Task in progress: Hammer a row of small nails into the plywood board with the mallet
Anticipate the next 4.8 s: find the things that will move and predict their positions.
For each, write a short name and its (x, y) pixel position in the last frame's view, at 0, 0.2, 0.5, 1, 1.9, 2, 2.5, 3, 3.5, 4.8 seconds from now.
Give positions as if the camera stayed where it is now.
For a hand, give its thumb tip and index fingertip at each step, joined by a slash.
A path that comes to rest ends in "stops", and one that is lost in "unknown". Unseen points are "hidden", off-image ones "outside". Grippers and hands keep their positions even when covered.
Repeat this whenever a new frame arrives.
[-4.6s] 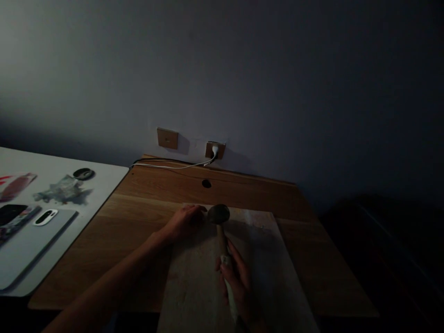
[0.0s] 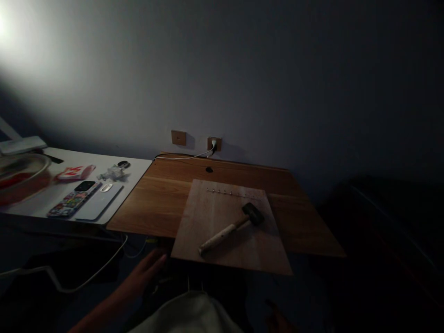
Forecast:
mallet with black head and white handle: (234, 228) (234, 228) (230, 233) (221, 242) (286, 228) (287, 228) (289, 227) (292, 227) stops
plywood board: (230, 222) (229, 222) (224, 227) (217, 234) (273, 221) (275, 220) stops
small metal nail: (207, 190) (207, 190) (201, 195) (193, 197) hidden hidden hidden hidden hidden hidden
small metal nail: (212, 190) (212, 190) (208, 195) (200, 198) hidden hidden hidden hidden hidden hidden
small metal nail: (216, 191) (216, 191) (212, 196) (205, 199) hidden hidden hidden hidden hidden hidden
small metal nail: (220, 191) (220, 191) (218, 196) (211, 199) hidden hidden hidden hidden hidden hidden
small metal nail: (225, 192) (225, 192) (223, 197) (218, 200) hidden hidden hidden hidden hidden hidden
small metal nail: (231, 193) (231, 193) (230, 198) (226, 201) hidden hidden hidden hidden hidden hidden
small metal nail: (239, 194) (239, 194) (237, 199) (234, 202) hidden hidden hidden hidden hidden hidden
left hand: (167, 258)/(169, 256) (177, 240)/(181, 244) (176, 253)/(174, 260) (159, 256)/(163, 242) (239, 248)/(244, 231) (240, 247)/(245, 231) (247, 247)/(247, 229) (252, 250)/(248, 228) (265, 254)/(259, 225) (278, 226)/(273, 210)

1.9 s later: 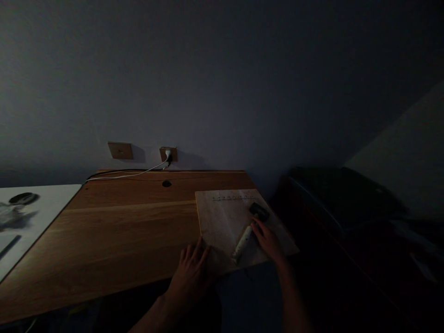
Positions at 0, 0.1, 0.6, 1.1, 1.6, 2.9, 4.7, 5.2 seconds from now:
mallet with black head and white handle: (248, 231) (248, 231) (250, 230) (252, 228) (252, 229) (255, 228) (219, 255) (187, 278)
plywood board: (236, 227) (238, 225) (237, 223) (237, 221) (237, 222) (239, 222) (200, 246) (167, 269)
small metal nail: hidden hidden hidden hidden hidden hidden (176, 217) (146, 230)
small metal nail: hidden hidden hidden hidden hidden hidden (184, 215) (156, 227)
small metal nail: hidden hidden hidden hidden hidden hidden (192, 214) (164, 226)
small metal nail: hidden hidden hidden hidden hidden hidden (198, 213) (171, 225)
small metal nail: hidden hidden hidden hidden hidden hidden (206, 212) (180, 223)
small metal nail: hidden hidden hidden hidden hidden hidden (215, 211) (191, 221)
small metal nail: hidden hidden hidden hidden hidden hidden (221, 211) (199, 220)
small metal nail: hidden hidden hidden hidden hidden hidden (228, 212) (207, 220)
left hand: (205, 270)/(209, 248) (206, 268)/(210, 248) (213, 267)/(211, 245) (217, 270)/(212, 244) (230, 270)/(222, 238) (240, 232)/(235, 215) (199, 262)/(200, 237) (156, 259)/(162, 238)
right hand: (251, 224)/(247, 218) (252, 225)/(249, 217) (260, 226)/(262, 217) (272, 216)/(277, 210) (267, 219)/(271, 212) (268, 220)/(268, 208) (244, 240)/(244, 221) (226, 232)/(225, 225)

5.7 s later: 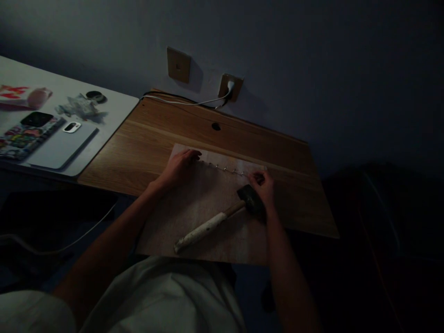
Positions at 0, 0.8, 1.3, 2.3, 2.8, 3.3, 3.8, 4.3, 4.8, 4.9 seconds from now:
left hand: (193, 165)/(201, 157) (196, 163)/(199, 158) (201, 162)/(203, 166) (208, 167)/(211, 169) (209, 163)/(209, 166) (208, 151)/(211, 162) (213, 166)/(215, 169) (225, 161)/(226, 168) (228, 167)/(229, 175) (227, 175)/(225, 182)
right hand: (249, 174)/(253, 176) (265, 173)/(263, 173) (244, 173)/(246, 174) (232, 171)/(236, 173) (241, 156)/(239, 163) (222, 168)/(228, 169) (233, 164)/(233, 167) (233, 165)/(232, 166) (228, 170)/(217, 162) (239, 182)/(230, 174)

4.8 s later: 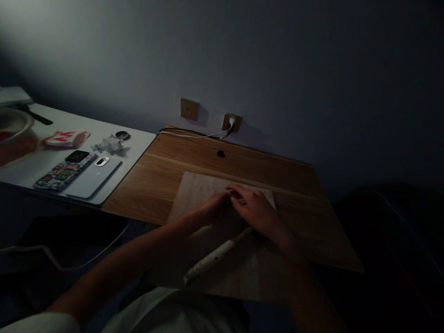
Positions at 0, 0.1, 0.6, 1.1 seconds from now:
left hand: (234, 193)/(235, 201) (233, 200)/(231, 207) (222, 221)/(228, 217) unknown
right hand: (233, 197)/(223, 190) (244, 210)/(236, 202) (241, 291)/(234, 271) (217, 260)/(212, 243)

